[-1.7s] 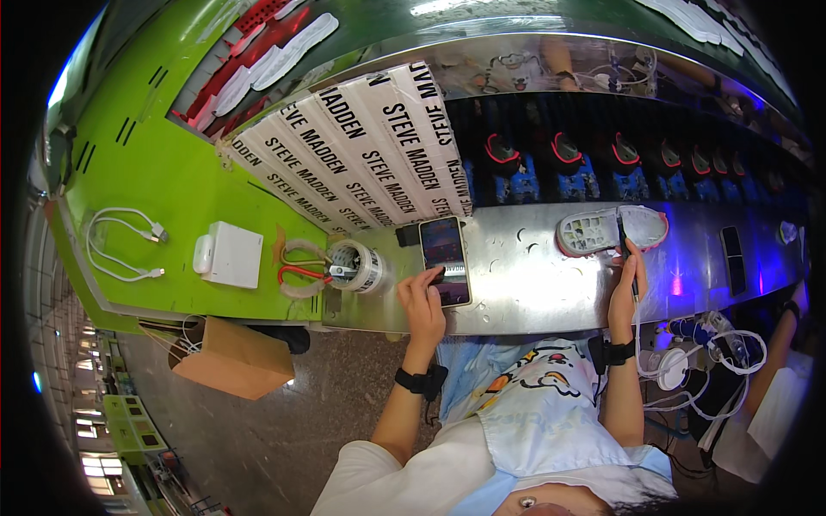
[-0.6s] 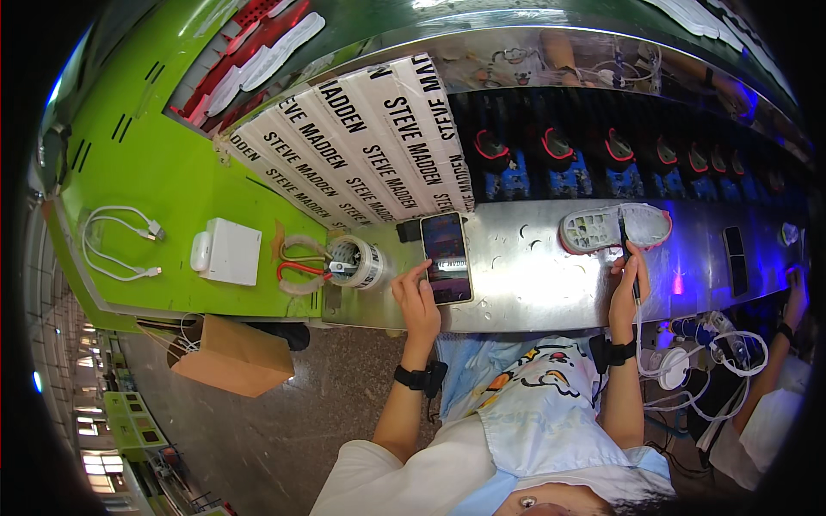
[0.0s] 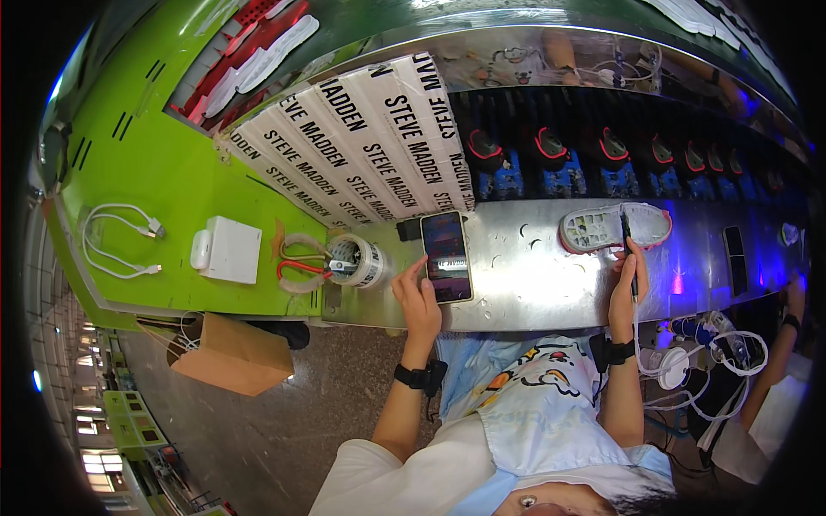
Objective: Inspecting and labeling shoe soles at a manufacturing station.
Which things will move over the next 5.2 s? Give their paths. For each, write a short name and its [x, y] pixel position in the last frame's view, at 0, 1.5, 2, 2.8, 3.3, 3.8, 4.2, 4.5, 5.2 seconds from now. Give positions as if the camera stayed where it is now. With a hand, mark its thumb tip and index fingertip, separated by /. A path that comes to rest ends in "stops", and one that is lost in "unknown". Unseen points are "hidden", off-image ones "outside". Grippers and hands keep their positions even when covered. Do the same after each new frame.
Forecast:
left hand: [425, 279]/[420, 261] [442, 279]/[448, 265] [443, 285]/[453, 276] [422, 277]/[431, 270] [423, 276]/[431, 266] [422, 275]/[430, 266] [430, 272]/[435, 258] [432, 272]/[438, 257] [427, 274]/[428, 254]

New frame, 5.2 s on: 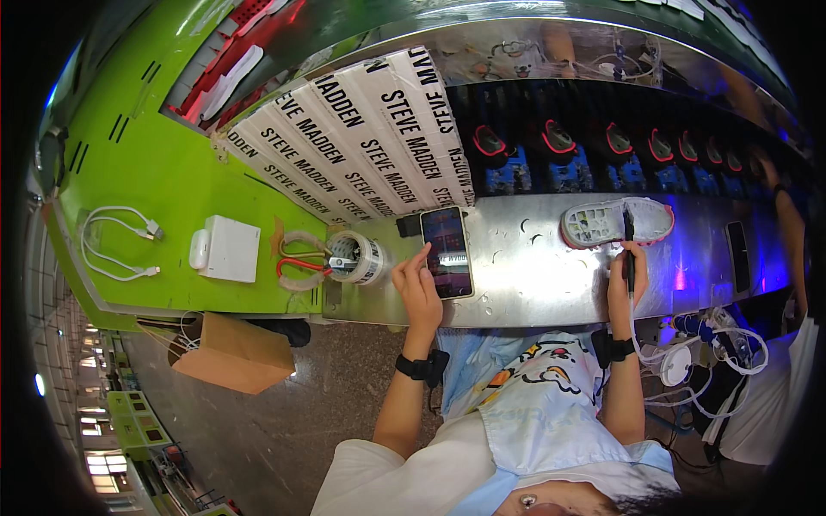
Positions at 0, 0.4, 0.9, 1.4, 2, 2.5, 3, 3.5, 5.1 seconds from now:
left hand: [427, 270]/[428, 250] [419, 271]/[422, 254] [415, 271]/[422, 264] [412, 270]/[418, 262] [412, 269]/[421, 259] [419, 270]/[429, 263] [412, 270]/[408, 254] [416, 268]/[409, 253] [423, 267]/[422, 252]

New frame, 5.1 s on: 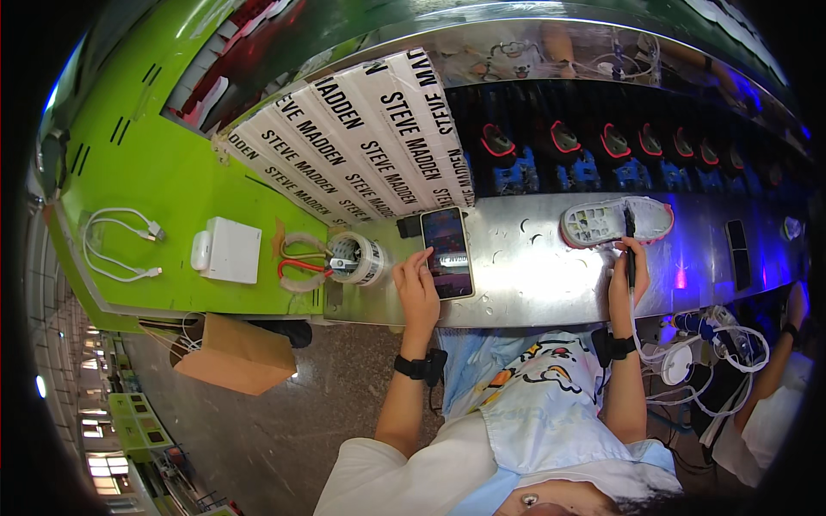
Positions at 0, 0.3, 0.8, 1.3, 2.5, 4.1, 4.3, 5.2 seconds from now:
left hand: [424, 268]/[423, 252] [411, 268]/[407, 254] [411, 269]/[418, 268] [419, 270]/[429, 275] [428, 267]/[432, 255] [423, 269]/[423, 252] [417, 271]/[424, 262] [433, 269]/[430, 249]

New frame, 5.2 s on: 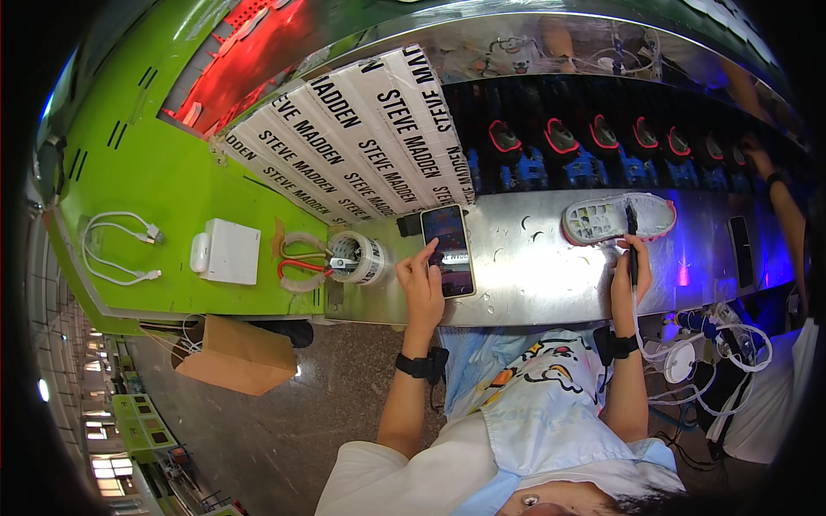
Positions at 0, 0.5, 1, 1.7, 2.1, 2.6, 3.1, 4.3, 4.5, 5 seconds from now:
left hand: [434, 267]/[431, 247] [435, 264]/[435, 246] [427, 268]/[439, 257] [408, 267]/[419, 257] [416, 264]/[423, 253] [420, 265]/[429, 253] [427, 263]/[432, 246] [417, 266]/[430, 259] stops

